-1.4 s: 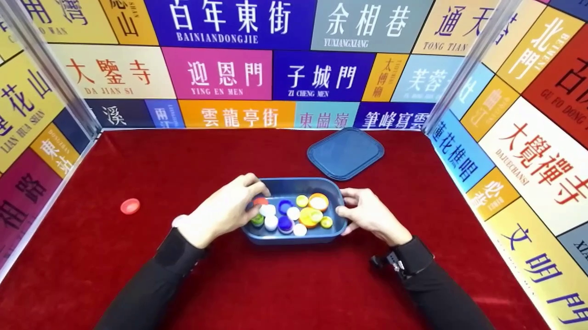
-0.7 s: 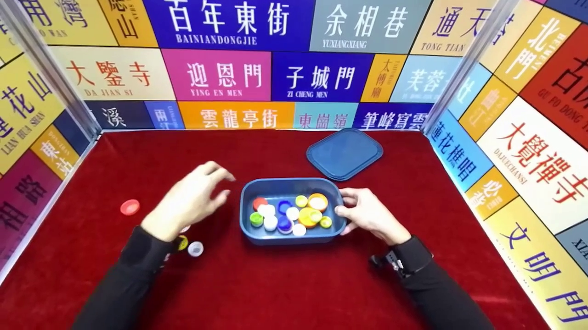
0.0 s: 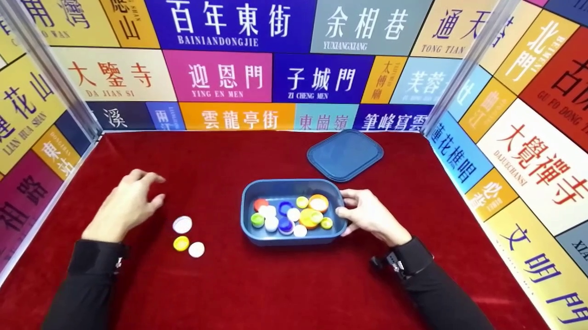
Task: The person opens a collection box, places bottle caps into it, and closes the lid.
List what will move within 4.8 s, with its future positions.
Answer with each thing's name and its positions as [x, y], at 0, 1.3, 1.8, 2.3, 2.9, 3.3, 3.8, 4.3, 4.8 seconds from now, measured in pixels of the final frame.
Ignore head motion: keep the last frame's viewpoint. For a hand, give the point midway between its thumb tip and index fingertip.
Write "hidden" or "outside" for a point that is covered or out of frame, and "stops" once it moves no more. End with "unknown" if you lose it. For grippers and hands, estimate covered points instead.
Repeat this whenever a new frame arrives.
red bottle cap: hidden [137, 200] [168, 188] [222, 184] [262, 200] [259, 205] [257, 206] stops
left hand: [169, 185] [147, 198] [181, 182] [234, 178] [274, 199] [274, 200] [273, 197] [257, 186] [223, 188]

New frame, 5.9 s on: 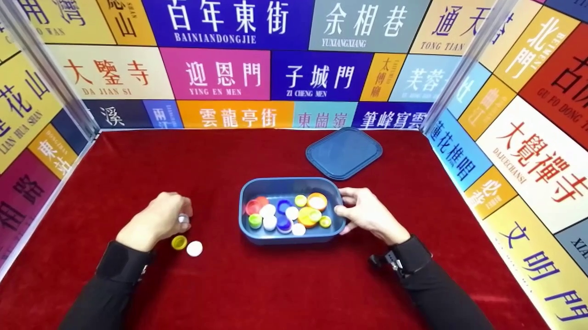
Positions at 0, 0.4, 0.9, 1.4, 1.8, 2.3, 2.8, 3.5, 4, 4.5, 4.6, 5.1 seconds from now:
large white bottle cap: [183, 219] [185, 215] [196, 204] [226, 190] [259, 195] [271, 199] stops
left hand: [194, 217] [197, 213] [210, 199] [241, 187] [272, 193] [281, 197] [275, 196] [252, 189] [221, 197] [198, 224] [197, 227] [191, 237]

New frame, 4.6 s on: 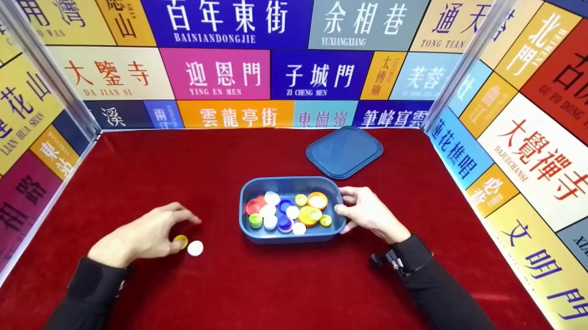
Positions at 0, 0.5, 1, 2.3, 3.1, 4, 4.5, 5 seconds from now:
yellow bottle cap: [180, 242] [180, 238] [181, 237] [246, 197] [281, 213] stops
left hand: [198, 227] [192, 237] [193, 236] [259, 199] [289, 208] [280, 207] [268, 207] [252, 204]

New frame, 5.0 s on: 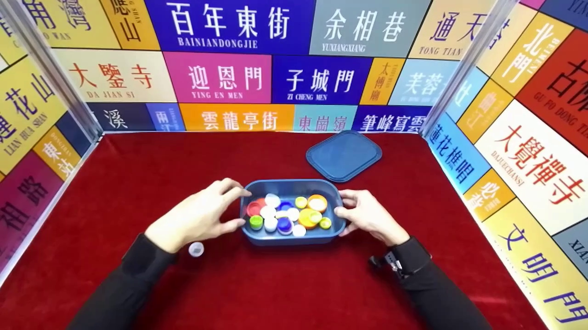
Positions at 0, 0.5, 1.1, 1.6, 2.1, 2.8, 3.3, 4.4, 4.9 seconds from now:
small white bottle cap: [196, 249] [196, 249] [196, 249] [192, 247] [196, 239] [253, 205] [274, 214] [273, 222] [273, 222]
left hand: [252, 206] [227, 219] [205, 243] [205, 247] [211, 237] [267, 205] [287, 214] [286, 208] [274, 190]

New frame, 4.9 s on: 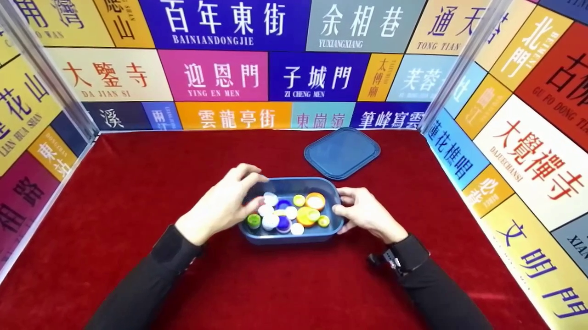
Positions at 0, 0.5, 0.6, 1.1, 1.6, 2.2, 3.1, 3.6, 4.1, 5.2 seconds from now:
red bottle cap: [252, 208] [252, 208] [252, 208] [251, 207] [252, 207] [244, 196] [241, 206] hidden hidden hidden
large white bottle cap: [270, 199] [270, 199] [270, 199] [270, 199] [270, 200] [263, 186] [260, 191] [261, 191] [262, 189] [264, 198]
yellow bottle cap: [280, 213] [280, 213] [280, 213] [280, 213] [281, 213] [274, 201] [268, 205] [265, 207] [264, 206] [270, 213]
small white bottle cap: [270, 221] [270, 221] [270, 221] [270, 220] [270, 220] [264, 209] [258, 215] hidden hidden hidden
blue plastic box: [290, 210] [290, 210] [290, 210] [290, 210] [291, 210] [284, 198] [276, 199] [269, 198] [267, 198] [283, 206]
left hand: [272, 188] [252, 189] [250, 190] [253, 198] [252, 200] [244, 189] [236, 192] [232, 191] [232, 190] [243, 198]
right hand: [335, 197] [335, 198] [334, 197] [336, 199] [337, 200] [334, 188] [325, 189] [321, 188] [320, 186] [327, 190]

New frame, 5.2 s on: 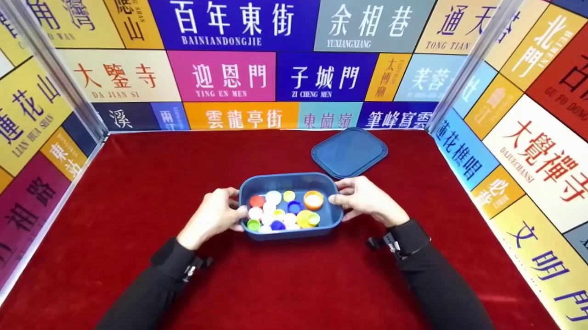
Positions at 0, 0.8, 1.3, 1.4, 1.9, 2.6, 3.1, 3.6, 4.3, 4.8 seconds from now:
blue plastic lid: [350, 153] [350, 153] [349, 153] [348, 153] [348, 154] [355, 158] [355, 156] [357, 148] [345, 146] [331, 153]
left hand: [252, 198] [252, 199] [251, 198] [251, 199] [252, 199] [253, 199] [252, 199] [253, 199] [250, 195] [270, 164]
right hand: [335, 190] [369, 146] [377, 139] [375, 140] [376, 145] [384, 152] [383, 153] [386, 149] [376, 146] [364, 149]

